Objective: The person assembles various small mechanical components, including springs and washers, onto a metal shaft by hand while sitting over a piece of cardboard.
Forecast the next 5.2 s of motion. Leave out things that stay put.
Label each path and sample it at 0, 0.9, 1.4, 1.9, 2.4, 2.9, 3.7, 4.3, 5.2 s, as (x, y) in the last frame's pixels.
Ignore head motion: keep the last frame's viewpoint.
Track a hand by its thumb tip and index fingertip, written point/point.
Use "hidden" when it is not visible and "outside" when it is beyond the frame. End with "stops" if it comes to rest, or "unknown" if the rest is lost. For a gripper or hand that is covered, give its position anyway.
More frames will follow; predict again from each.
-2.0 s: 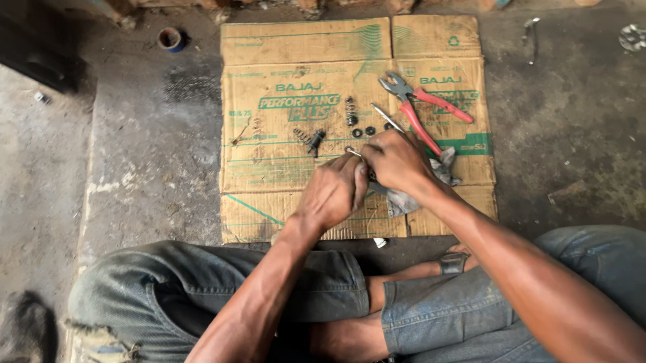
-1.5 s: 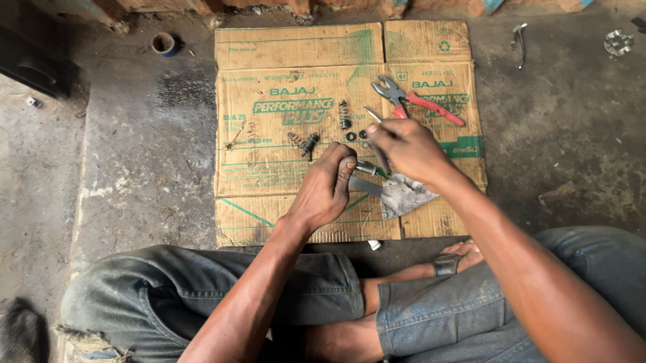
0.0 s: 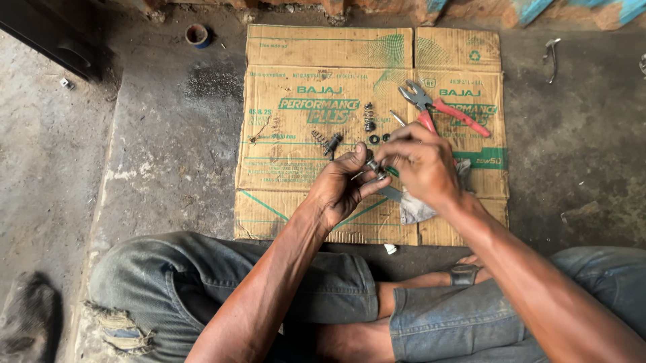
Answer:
small silver metal piston shaft: (374, 166) (375, 162) (365, 161) (363, 157) stops
dark strip of sandpaper: hidden hidden (374, 158) (366, 165) (374, 160) (372, 162) (370, 165) (384, 144) hidden
left hand: (359, 143)/(370, 157) (355, 140)/(374, 148) (356, 142)/(372, 147) (353, 142)/(364, 146) (354, 144)/(368, 143) (352, 147)/(366, 149) (356, 142)/(373, 141) (358, 148)/(367, 148) (355, 145)/(369, 148)
right hand: (391, 153)/(378, 153) (405, 140)/(395, 136) (357, 185)/(359, 169) (355, 194)/(357, 184) (363, 185)/(363, 179) (374, 167)/(368, 166) (372, 188)/(362, 184) (391, 157)/(371, 154) (374, 174)/(367, 171)

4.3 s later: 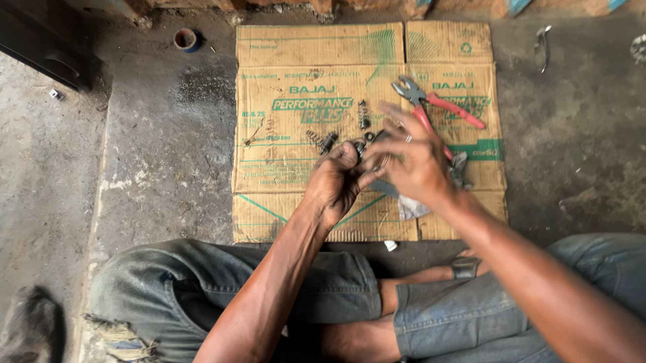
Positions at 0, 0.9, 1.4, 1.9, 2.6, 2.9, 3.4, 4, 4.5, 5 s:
dark strip of sandpaper: (378, 140) hidden hidden (363, 157) (359, 160) (360, 161) (365, 156) (371, 148) stops
left hand: (352, 146)/(362, 145) (350, 143)/(363, 145) (342, 142)/(356, 139) (344, 138)/(361, 138) (340, 143)/(355, 139) (342, 144)/(357, 138) (342, 142)/(356, 140) (337, 138)/(350, 141) (343, 142)/(354, 145) (345, 141)/(356, 143)
right hand: (385, 153)/(366, 151) (369, 171)/(362, 168) (384, 162)/(373, 156) (360, 179)/(355, 169) (355, 184)/(351, 179) (359, 183)/(353, 182) (364, 171)/(360, 162) (365, 171)/(358, 167) (362, 167)/(356, 158) (362, 166)/(359, 160)

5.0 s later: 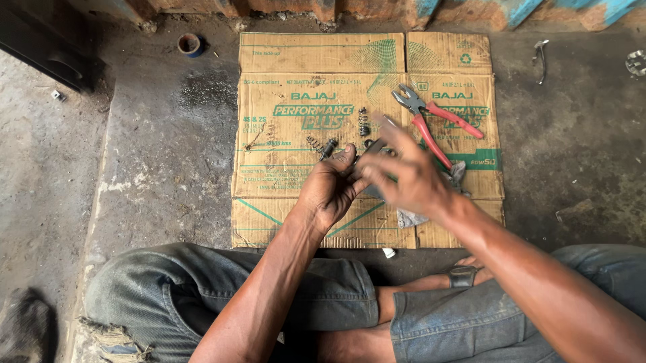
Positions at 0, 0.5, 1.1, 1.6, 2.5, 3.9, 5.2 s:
small silver metal piston shaft: (357, 162) hidden hidden (359, 159) (366, 164) hidden (371, 164)
dark strip of sandpaper: (373, 149) (359, 162) (372, 150) (368, 155) hidden hidden (359, 168)
right hand: (364, 171)/(361, 165) (357, 188)/(354, 183) (362, 170)/(356, 163) (359, 177)/(360, 171) (377, 154)/(374, 148) (357, 177)/(352, 171) (360, 188)/(358, 184)

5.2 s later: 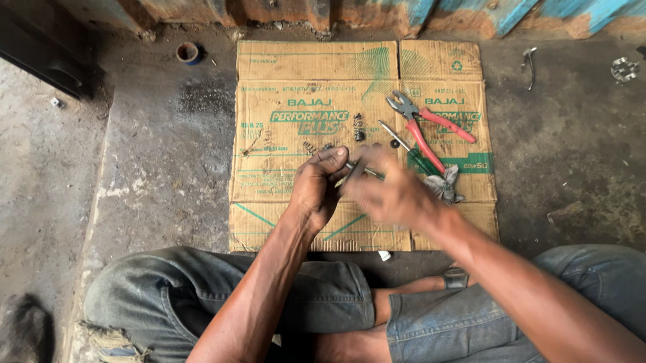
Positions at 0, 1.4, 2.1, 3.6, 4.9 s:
dark strip of sandpaper: (353, 174) (361, 164) hidden hidden hidden
left hand: (341, 151)/(343, 150) (341, 151)/(342, 147) (343, 150)/(346, 146) (374, 188)/(360, 165) (366, 177)/(362, 153)
right hand: (355, 195)/(353, 190) (356, 180)/(356, 173) (386, 149)/(385, 140) (369, 166)/(362, 159) (362, 180)/(354, 170)

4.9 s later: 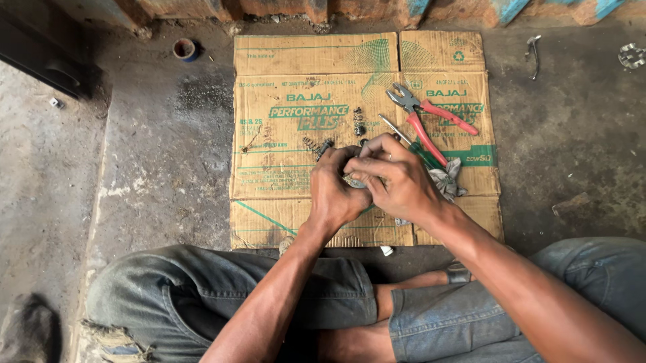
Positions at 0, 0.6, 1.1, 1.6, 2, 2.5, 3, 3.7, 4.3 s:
small silver metal piston shaft: hidden (366, 170) (367, 165) (356, 155) (366, 167) (369, 163) (369, 165) hidden hidden
left hand: (365, 173)/(360, 149) (374, 180)/(358, 155) (376, 181)/(357, 143) (372, 176)/(362, 151) (371, 180)/(358, 155) (373, 174)/(360, 149) (371, 177)/(360, 153) (372, 175)/(362, 154) (367, 174)/(360, 153)
right hand: (360, 176)/(352, 167) (370, 160)/(366, 148) (391, 142)/(388, 133) (362, 173)/(358, 164) (370, 163)/(367, 151) (372, 158)/(369, 146) (369, 159)/(368, 152) (363, 168)/(357, 162) (358, 172)/(354, 167)

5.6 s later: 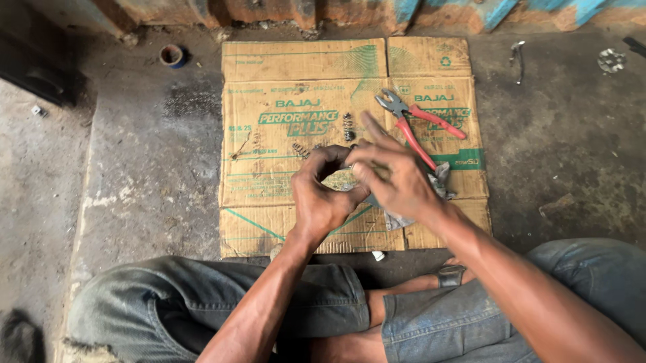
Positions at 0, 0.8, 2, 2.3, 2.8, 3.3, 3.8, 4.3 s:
left hand: (364, 178)/(348, 157) (361, 178)/(344, 147) (356, 183)/(348, 155) (362, 182)/(348, 154) (359, 188)/(329, 132) (356, 184)/(329, 128) (364, 186)/(329, 132) (361, 183)/(330, 134)
right hand: (352, 167)/(348, 161) (374, 149)/(372, 141) (351, 183)/(347, 176) (360, 163)/(357, 152) (357, 168)/(355, 162) (354, 186)/(353, 179) (368, 185)/(351, 182) (386, 175)/(352, 178)

